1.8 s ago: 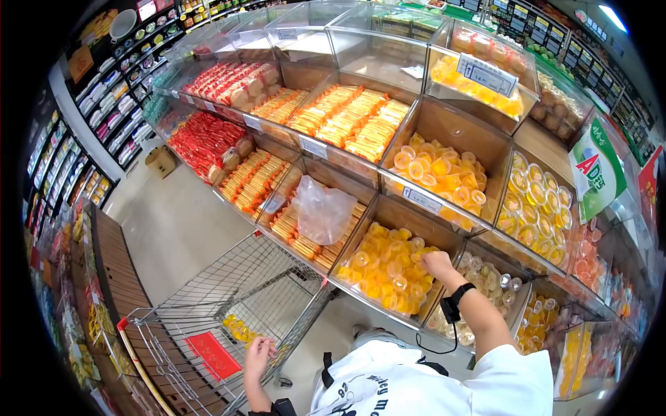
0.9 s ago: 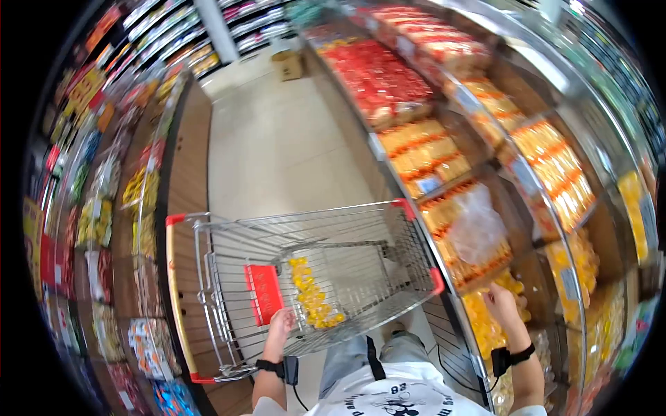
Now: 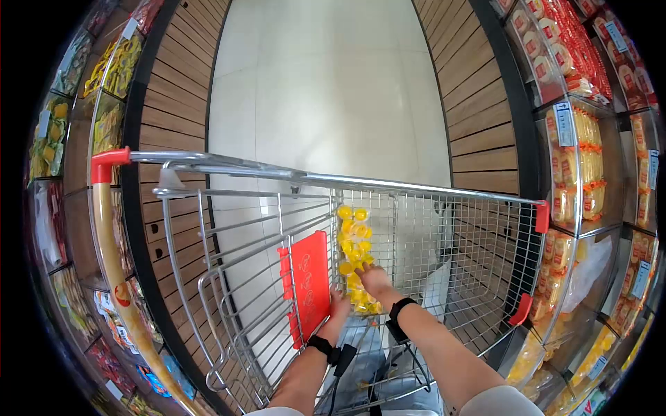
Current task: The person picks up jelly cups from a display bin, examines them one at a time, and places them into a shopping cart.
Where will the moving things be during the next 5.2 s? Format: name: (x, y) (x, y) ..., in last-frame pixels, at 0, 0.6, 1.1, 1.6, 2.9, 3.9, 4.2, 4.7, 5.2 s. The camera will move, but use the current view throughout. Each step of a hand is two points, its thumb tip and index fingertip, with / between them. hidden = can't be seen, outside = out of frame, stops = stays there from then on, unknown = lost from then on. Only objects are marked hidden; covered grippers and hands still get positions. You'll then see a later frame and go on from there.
yellow jelly cup: (361, 269) (435, 311) hidden hidden (550, 365) hidden hidden hidden hidden
yellow jelly cup: hidden hidden hidden hidden hidden hidden (378, 287) (400, 283) outside
left hand: (349, 295)/(336, 284) (435, 319)/(422, 306) unknown
right hand: (364, 278)/(359, 271) (450, 317)/(450, 318) unknown

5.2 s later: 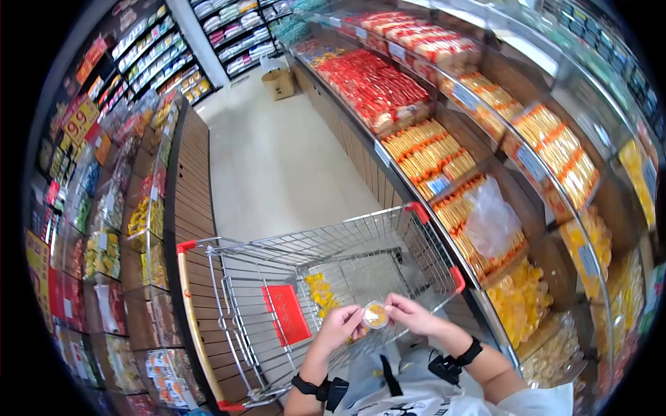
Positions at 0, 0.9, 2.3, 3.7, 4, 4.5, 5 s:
yellow jelly cup: (375, 314) (546, 372) (536, 312) hidden hidden hidden hidden
left hand: (362, 312)/(365, 322) (544, 371)/(534, 381) (384, 348)/(386, 347) (335, 323)/(337, 321) (332, 320)/(334, 317) (334, 321)/(337, 319) (336, 285)/(339, 288)
right hand: (387, 308)/(387, 314) (555, 365)/(549, 369) (534, 310)/(535, 313) (361, 324)/(362, 320) (365, 315)/(366, 315) (362, 324)/(362, 318) (351, 290)/(346, 279)

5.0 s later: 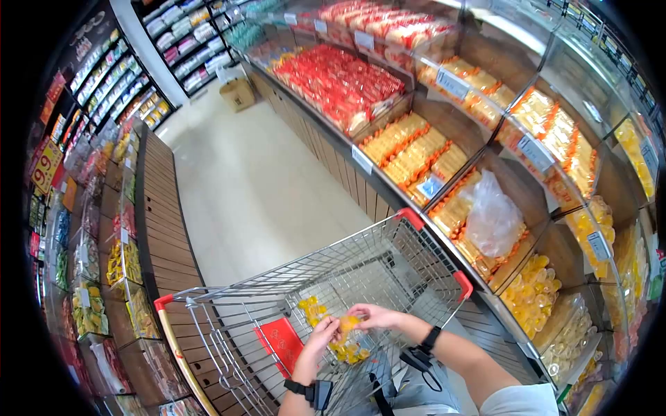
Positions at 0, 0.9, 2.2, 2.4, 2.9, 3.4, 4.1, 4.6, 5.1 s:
yellow jelly cup: (349, 323) (586, 387) (584, 387) (579, 384) (550, 337) hidden hidden hidden hidden
left hand: (337, 323)/(341, 325) (585, 389)/(575, 399) (581, 392)/(574, 398) (577, 387)/(569, 393) (523, 373)/(520, 373) (454, 372)/(455, 371) (319, 362)/(319, 359) stops
right hand: (356, 327)/(347, 315) (592, 382)/(588, 386) (593, 372)/(587, 375) (589, 369)/(583, 373) (551, 341)/(550, 338) (543, 325)/(542, 324) (413, 334)/(416, 328) (304, 299)/(303, 297) (318, 303)/(314, 298)

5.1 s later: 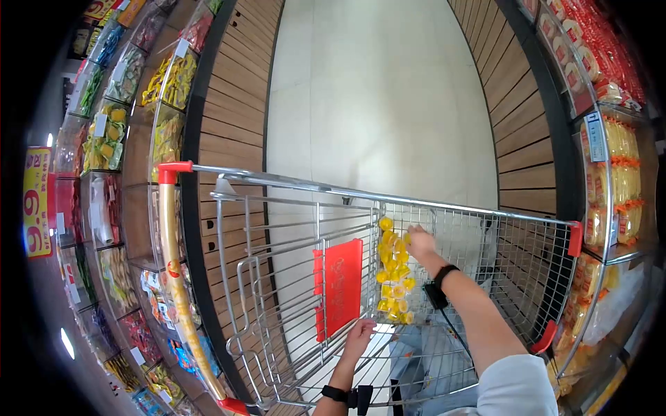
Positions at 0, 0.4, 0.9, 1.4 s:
yellow jelly cup: (409, 238) (368, 390) hidden hidden
left hand: (370, 327)/(373, 322) (347, 390)/(356, 388) unknown
right hand: (410, 242)/(410, 233) (382, 409)/(377, 388) unknown

